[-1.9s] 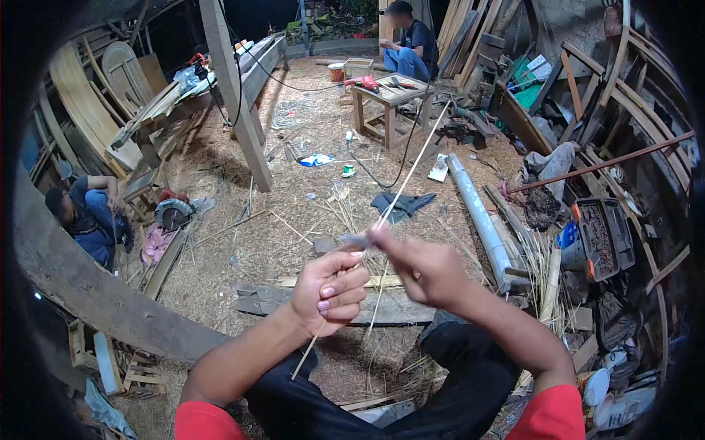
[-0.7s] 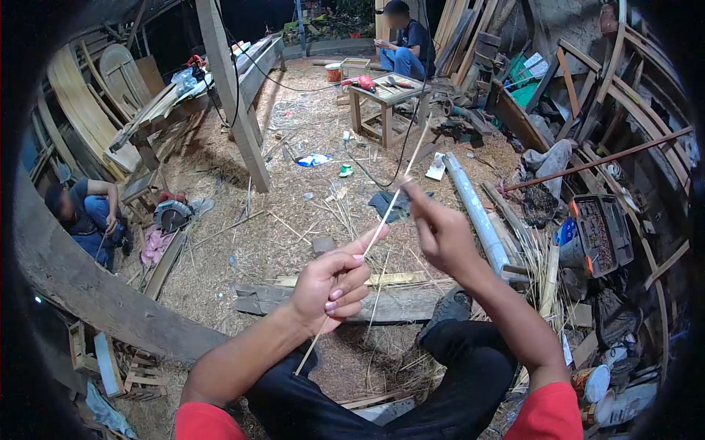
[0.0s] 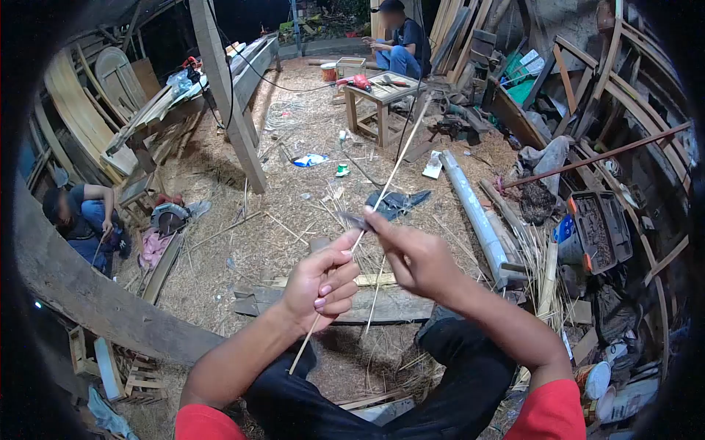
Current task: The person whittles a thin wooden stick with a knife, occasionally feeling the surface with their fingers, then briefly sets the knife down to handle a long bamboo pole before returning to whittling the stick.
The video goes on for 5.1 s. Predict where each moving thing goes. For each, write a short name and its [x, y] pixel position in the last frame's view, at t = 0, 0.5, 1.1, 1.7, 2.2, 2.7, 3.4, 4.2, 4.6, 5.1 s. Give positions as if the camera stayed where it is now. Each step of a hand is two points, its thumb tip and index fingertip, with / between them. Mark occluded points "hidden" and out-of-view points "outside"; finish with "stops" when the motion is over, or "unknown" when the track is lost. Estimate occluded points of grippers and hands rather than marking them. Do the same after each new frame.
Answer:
thin bamboo stick: [360, 239] [365, 246] [358, 248] [371, 257] [354, 245] [356, 261] [347, 253] [359, 247] [356, 260] [368, 268]
knife with dark handle: [377, 232] [414, 200] [396, 218] [414, 219] [394, 214] [416, 200] [371, 237] [375, 240] [413, 202] [445, 187]
left hand: [345, 256]/[365, 225] [357, 257]/[376, 230] [347, 262]/[372, 230] [367, 262]/[386, 238] [347, 249]/[369, 222] [355, 265]/[376, 235] [348, 246]/[365, 222] [353, 252]/[372, 230] [356, 261]/[376, 234] [370, 268]/[388, 246]
right hand: [399, 238]/[379, 204] [412, 213]/[408, 178] [404, 230]/[382, 197] [399, 203]/[393, 217] [404, 234]/[383, 190] [425, 214]/[405, 172] [394, 248]/[368, 218] [396, 258]/[371, 220] [424, 217]/[410, 179] [444, 203]/[439, 173]

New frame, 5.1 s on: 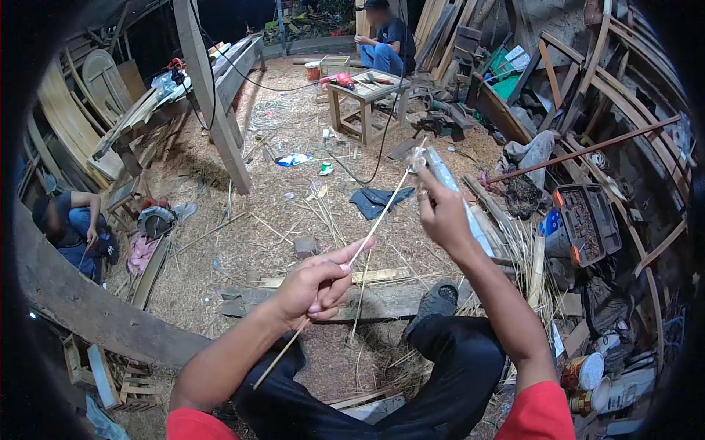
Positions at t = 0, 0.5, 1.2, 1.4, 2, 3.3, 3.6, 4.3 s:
thin bamboo stick: [347, 266] [321, 261] [325, 261] [335, 269] [334, 258] [338, 269] [338, 265] [323, 264]
knife with dark handle: [424, 183] [359, 236] [378, 214] [406, 195] [365, 231] [417, 197] [412, 190] [348, 246]
left hand: [348, 266]/[367, 243] [328, 239]/[346, 226] [331, 251]/[353, 224] [339, 260]/[363, 234] [336, 253]/[353, 231] [342, 262]/[362, 237] [341, 260]/[360, 235] [331, 249]/[350, 229]
right hand: [424, 199]/[418, 169] [372, 255]/[351, 221] [387, 232]/[368, 192] [408, 206]/[398, 168] [381, 251]/[356, 214] [415, 202]/[413, 184] [408, 198]/[402, 203] [358, 240]/[354, 242]

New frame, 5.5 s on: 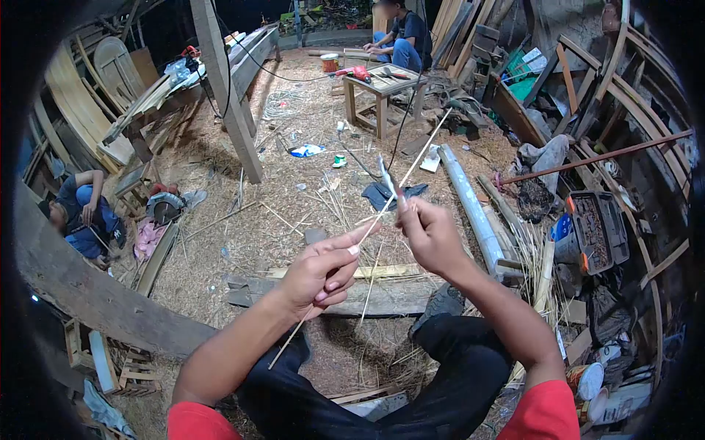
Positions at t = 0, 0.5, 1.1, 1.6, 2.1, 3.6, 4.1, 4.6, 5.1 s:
thin bamboo stick: [362, 241] [361, 238] [383, 232] [372, 223] [382, 247] [343, 252] [352, 254] [348, 244] [342, 261]
knife with dark handle: [401, 205] [395, 209] [438, 186] [367, 243] [442, 197] [371, 228] [412, 194] [365, 245] [397, 215]
left hand: [353, 253]/[373, 228] [352, 246]/[370, 228] [363, 255]/[385, 238] [354, 243]/[374, 225] [361, 264]/[380, 264] [340, 246]/[365, 217] [350, 257]/[372, 227] [345, 242]/[361, 212] [346, 249]/[368, 224]
right hand: [401, 208]/[401, 223] [393, 213]/[393, 225] [433, 170]/[422, 190] [371, 252]/[376, 264] [428, 183]/[424, 199] [387, 252]/[363, 215] [421, 210]/[405, 173] [384, 269]/[359, 233] [406, 231]/[389, 191]

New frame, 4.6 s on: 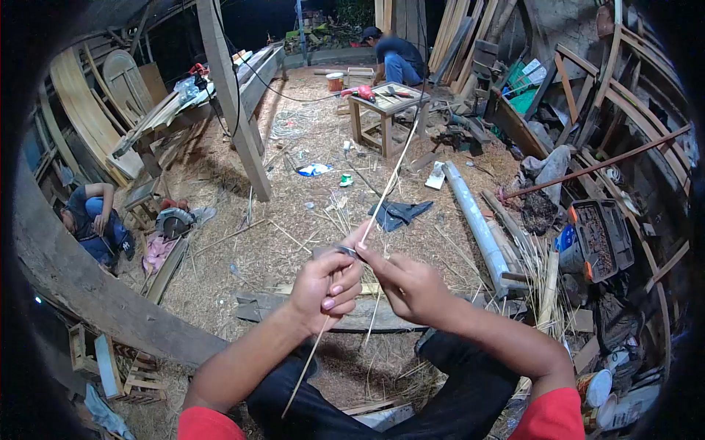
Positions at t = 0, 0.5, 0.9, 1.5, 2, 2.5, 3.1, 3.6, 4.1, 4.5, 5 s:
thin bamboo stick: [354, 258] [348, 274] [350, 291] [355, 289] [377, 284] [349, 267] [353, 283] [351, 274] [371, 291] [346, 267] [349, 271]
knife with dark handle: [369, 260] [399, 231] [443, 192] [437, 201] [437, 220] [365, 250] [436, 208] [388, 242] [475, 190] [436, 223] [379, 256]
left hand: [350, 256]/[365, 229] [351, 263]/[372, 240] [356, 278]/[383, 253] [361, 276]/[387, 256] [373, 286]/[396, 262] [342, 260]/[365, 236] [357, 279]/[376, 257] [352, 272]/[373, 247] [370, 294]/[391, 271] [347, 263]/[370, 235] [353, 267]/[370, 244]
right hand: [387, 282]/[363, 248] [408, 246]/[390, 209] [441, 206]/[438, 172] [436, 211]/[429, 183] [421, 212]/[411, 230] [389, 275]/[366, 238] [438, 227]/[425, 187] [399, 258]/[379, 223] [472, 201]/[471, 165] [434, 223]/[427, 210] [391, 255]/[385, 249]

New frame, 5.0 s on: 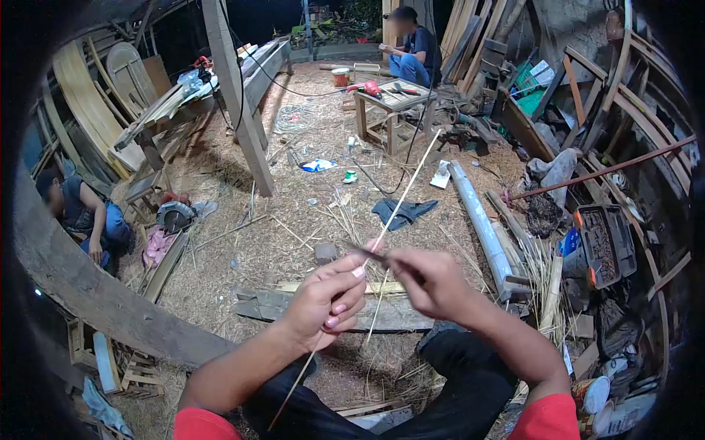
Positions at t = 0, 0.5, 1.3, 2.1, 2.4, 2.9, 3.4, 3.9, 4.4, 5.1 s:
thin bamboo stick: [355, 276] [366, 285] [366, 268] [359, 273] [359, 266] [382, 270] [402, 251] [398, 257] [403, 259] [406, 264]
knife with dark handle: [387, 262] [439, 216] [380, 268] [396, 244] [373, 260] [417, 230] [459, 212] [451, 213] [469, 206] [473, 206]
left hand: [359, 273]/[377, 248] [370, 282]/[391, 261] [363, 273]/[380, 253] [363, 269]/[380, 248] [361, 259]/[378, 240] [384, 266]/[396, 272] [358, 238]/[370, 256] [387, 272]/[394, 276] [384, 281]/[389, 281] [385, 290]/[391, 292]
right hand: [399, 261]/[393, 254] [432, 204]/[419, 214] [388, 275]/[385, 281] [401, 250]/[398, 258] [379, 268]/[378, 279] [402, 224]/[405, 245] [448, 195]/[448, 216] [438, 200]/[438, 217] [458, 189]/[455, 207] [464, 188]/[464, 209]

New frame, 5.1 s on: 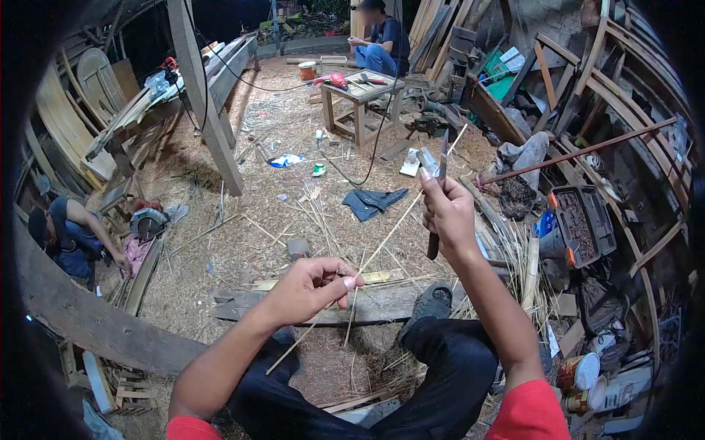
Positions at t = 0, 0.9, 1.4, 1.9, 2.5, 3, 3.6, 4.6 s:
thin bamboo stick: [372, 255] [363, 259] [353, 240] [352, 234] [349, 232] [356, 236] [361, 227] [317, 273]
knife with dark handle: [439, 191] [424, 188] [384, 215] [352, 242] [356, 218] [368, 227] [345, 241] [336, 253]
left hand: [353, 283]/[360, 284] [349, 281]/[351, 283] [337, 270]/[335, 267] [340, 260]/[339, 260] [340, 249]/[340, 248] [345, 256]/[352, 249] [338, 258]/[343, 257] [326, 253]/[340, 235]
right hand: [428, 173]/[430, 195] [419, 186]/[410, 212] [391, 212]/[390, 231] [356, 244]/[360, 258] [361, 212]/[359, 231] [374, 221]/[370, 231] [348, 244]/[352, 251] [349, 267]/[332, 227]

